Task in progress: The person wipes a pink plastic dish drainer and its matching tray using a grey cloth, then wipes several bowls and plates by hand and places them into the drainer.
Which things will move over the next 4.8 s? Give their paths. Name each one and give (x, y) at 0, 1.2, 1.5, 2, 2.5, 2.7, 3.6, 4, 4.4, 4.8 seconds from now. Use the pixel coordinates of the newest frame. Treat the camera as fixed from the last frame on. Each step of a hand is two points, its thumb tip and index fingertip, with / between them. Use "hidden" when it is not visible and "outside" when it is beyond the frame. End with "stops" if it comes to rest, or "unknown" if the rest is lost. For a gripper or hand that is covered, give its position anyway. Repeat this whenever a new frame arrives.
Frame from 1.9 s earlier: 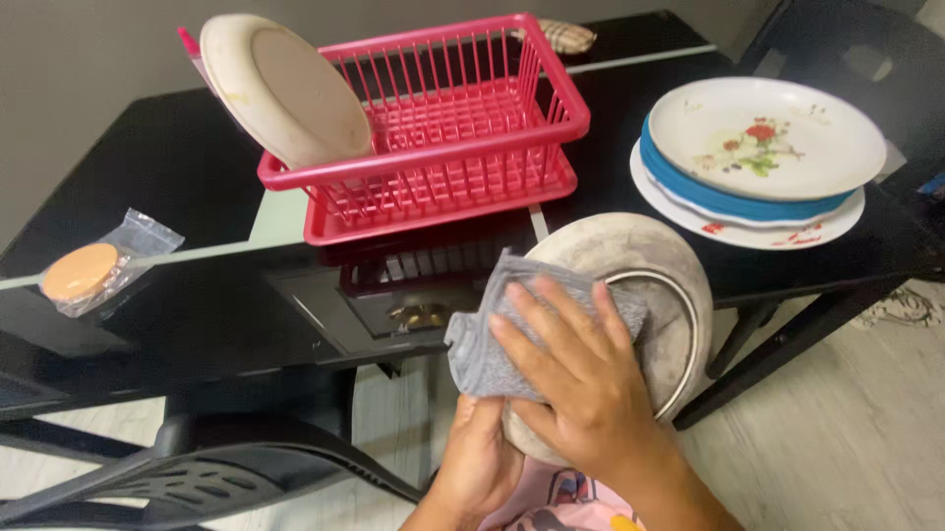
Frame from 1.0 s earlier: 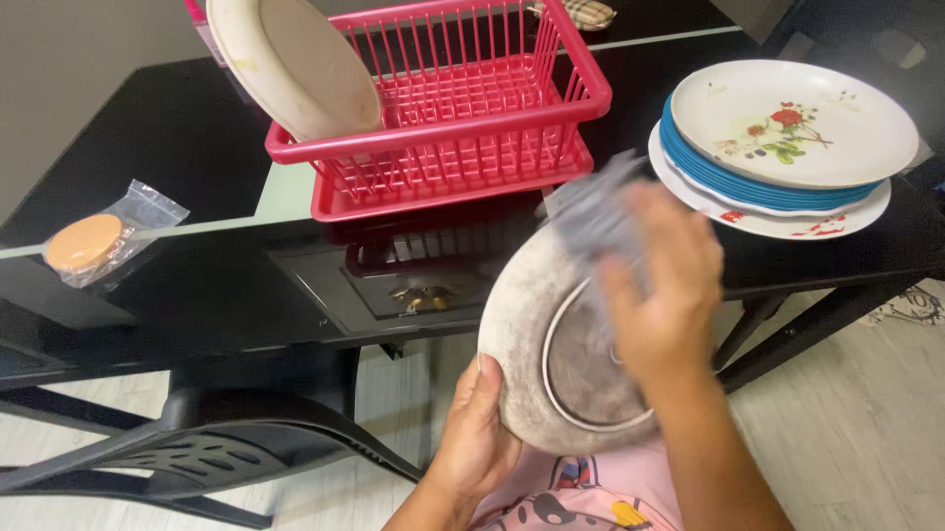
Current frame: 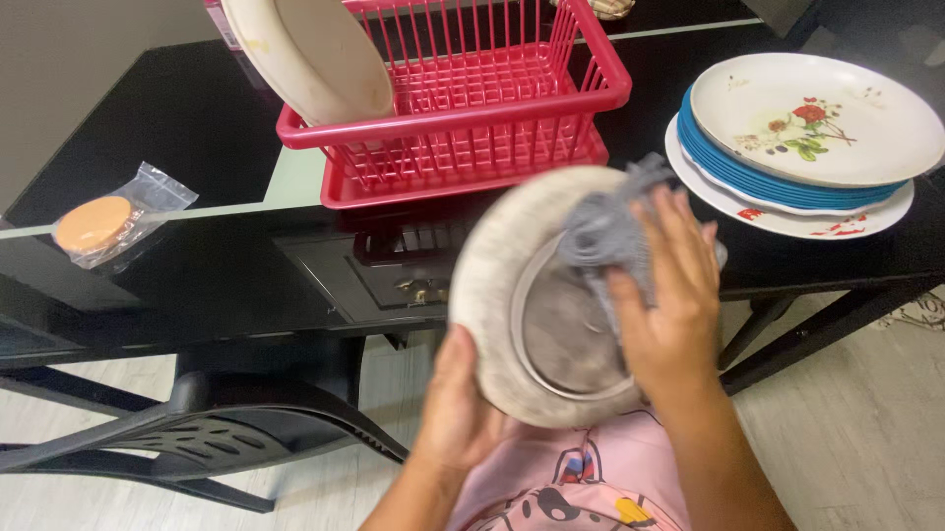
worn off-white plate with stained underside: (573, 298) (530, 263) (561, 292) (529, 275) (379, 122) (274, 19) (327, 52) (333, 46) (328, 52) (311, 53)
grey cloth: (628, 236) (588, 335) (642, 195) (584, 243) (580, 238) (549, 218) (527, 235) stops
left hand: (447, 323)/(490, 291) (402, 312)/(461, 278) (430, 327)/(484, 295) (409, 315)/(455, 282) (264, 200)/(295, 150) (190, 38)/outside (323, 20)/(280, 3) (345, 43)/outside (351, 63)/(286, 7) (351, 50)/(292, 0)
right hand: (596, 283)/(616, 217) (579, 361)/(602, 304) (632, 221)/(657, 169) (571, 292)/(576, 219) (587, 258)/(581, 223) (561, 220)/(559, 200) (530, 235)/(536, 213) stops

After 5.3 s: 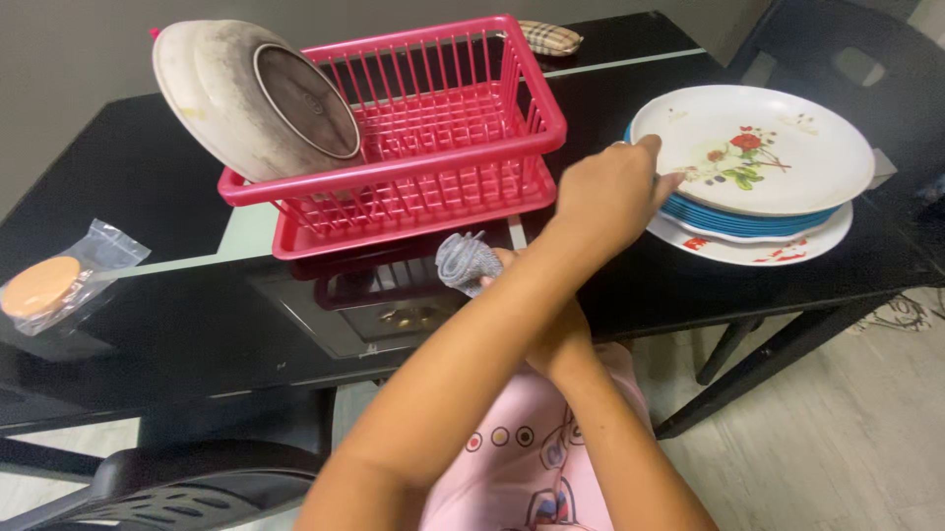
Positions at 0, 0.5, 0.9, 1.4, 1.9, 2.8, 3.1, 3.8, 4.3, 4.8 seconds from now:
grey cloth: (472, 265) (476, 272) (472, 270) (609, 279) (794, 291) (505, 238) (481, 250) (479, 238) (515, 209) (491, 239)
white plate with floral print: (753, 148) (751, 152) (735, 147) (682, 184) (533, 289) (527, 281) (524, 286) (521, 293) stops
left hand: (671, 172)/(652, 146) (661, 168)/(639, 172) (641, 121)/(632, 136) (485, 181)/(513, 157) (406, 259)/(448, 242) (408, 265)/(446, 242) stops
right hand: (490, 286)/(495, 257) (488, 284)/(492, 262) (485, 284)/(490, 263) (560, 267)/(566, 241) (821, 318)/(829, 279) (467, 299)/(478, 222) (457, 303)/(462, 226) (454, 287)/(459, 213) (456, 274)/(476, 197) (462, 283)/(473, 210)

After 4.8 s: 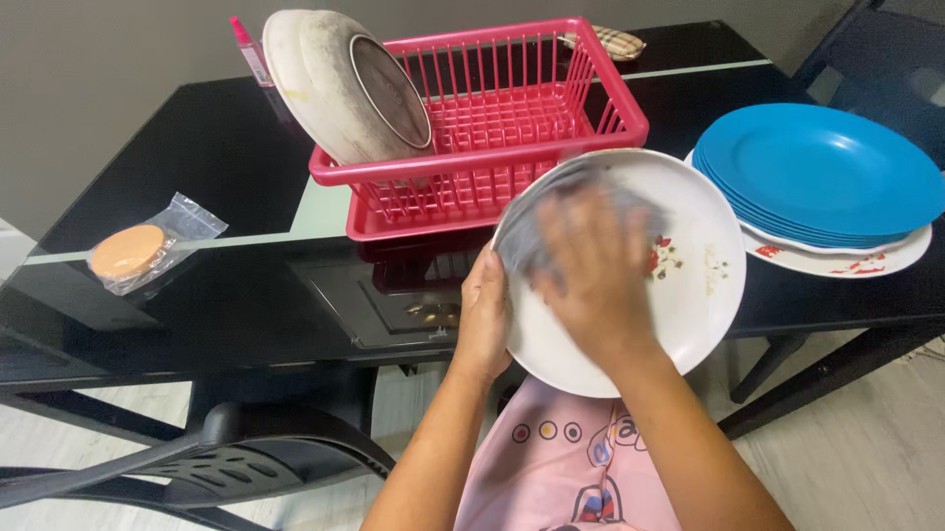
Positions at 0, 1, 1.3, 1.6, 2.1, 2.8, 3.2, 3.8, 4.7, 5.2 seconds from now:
grey cloth: (573, 224) (599, 212) (627, 272) (579, 240) (627, 220) (568, 281) (572, 318) (658, 205) (666, 231) (577, 311)
white plate with floral print: (617, 273) (617, 270) (613, 259) (615, 264) (613, 261) (608, 249) stops
left hand: (489, 251)/(520, 229) (488, 253)/(520, 233) (473, 252)/(507, 229) (474, 252)/(509, 231) (470, 254)/(507, 233) stops
right hand: (537, 267)/(560, 194) (538, 267)/(570, 194) (573, 325)/(600, 246) (540, 295)/(564, 216) (563, 271)/(605, 190) (525, 338)/(536, 263) (565, 377)/(542, 311) (609, 267)/(623, 188) (607, 283)/(644, 206) (555, 367)/(547, 295)

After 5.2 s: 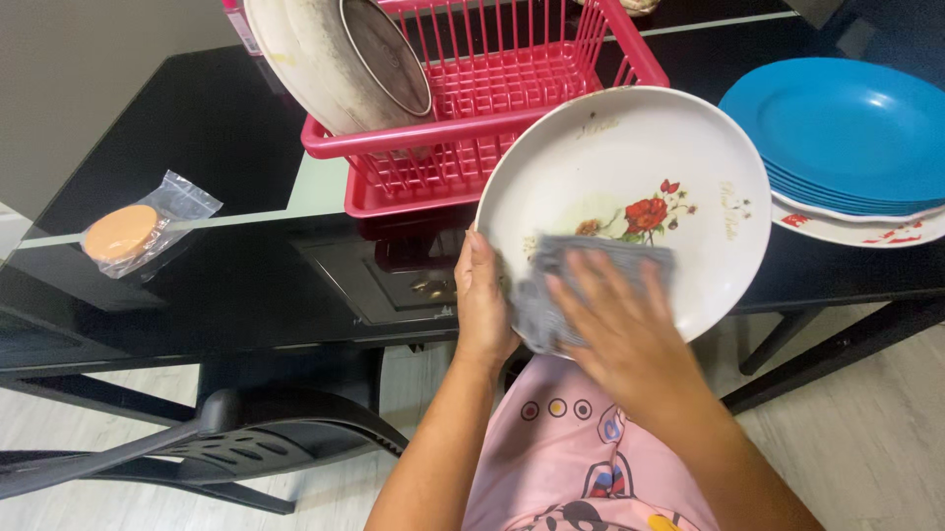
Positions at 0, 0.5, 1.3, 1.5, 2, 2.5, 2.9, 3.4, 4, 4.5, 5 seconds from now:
grey cloth: (588, 288) (724, 158) (563, 141) (664, 116) (777, 224) (763, 182) (772, 230) (765, 183) (567, 239) (583, 262) (675, 191)
white plate with floral print: (623, 223) (624, 226) (636, 242) (631, 240) (628, 227) (647, 273) (627, 225) (618, 231) (613, 220) (604, 206) (605, 210)
left hand: (474, 234)/(507, 204) (474, 234)/(509, 203) (490, 240)/(521, 215) (490, 238)/(519, 206) (474, 259)/(502, 221) (498, 240)/(535, 236) (464, 260)/(501, 233) (475, 223)/(514, 213) (460, 231)/(501, 216) (458, 230)/(496, 210) (458, 238)/(496, 218)
right hand: (564, 345)/(557, 270) (711, 215)/(768, 135) (583, 181)/(550, 130) (680, 166)/(690, 96) (742, 236)/(803, 203) (745, 214)/(799, 156) (744, 251)/(799, 210) (737, 220)/(793, 167) (537, 287)/(511, 229) (550, 302)/(575, 222) (609, 238)/(638, 153)

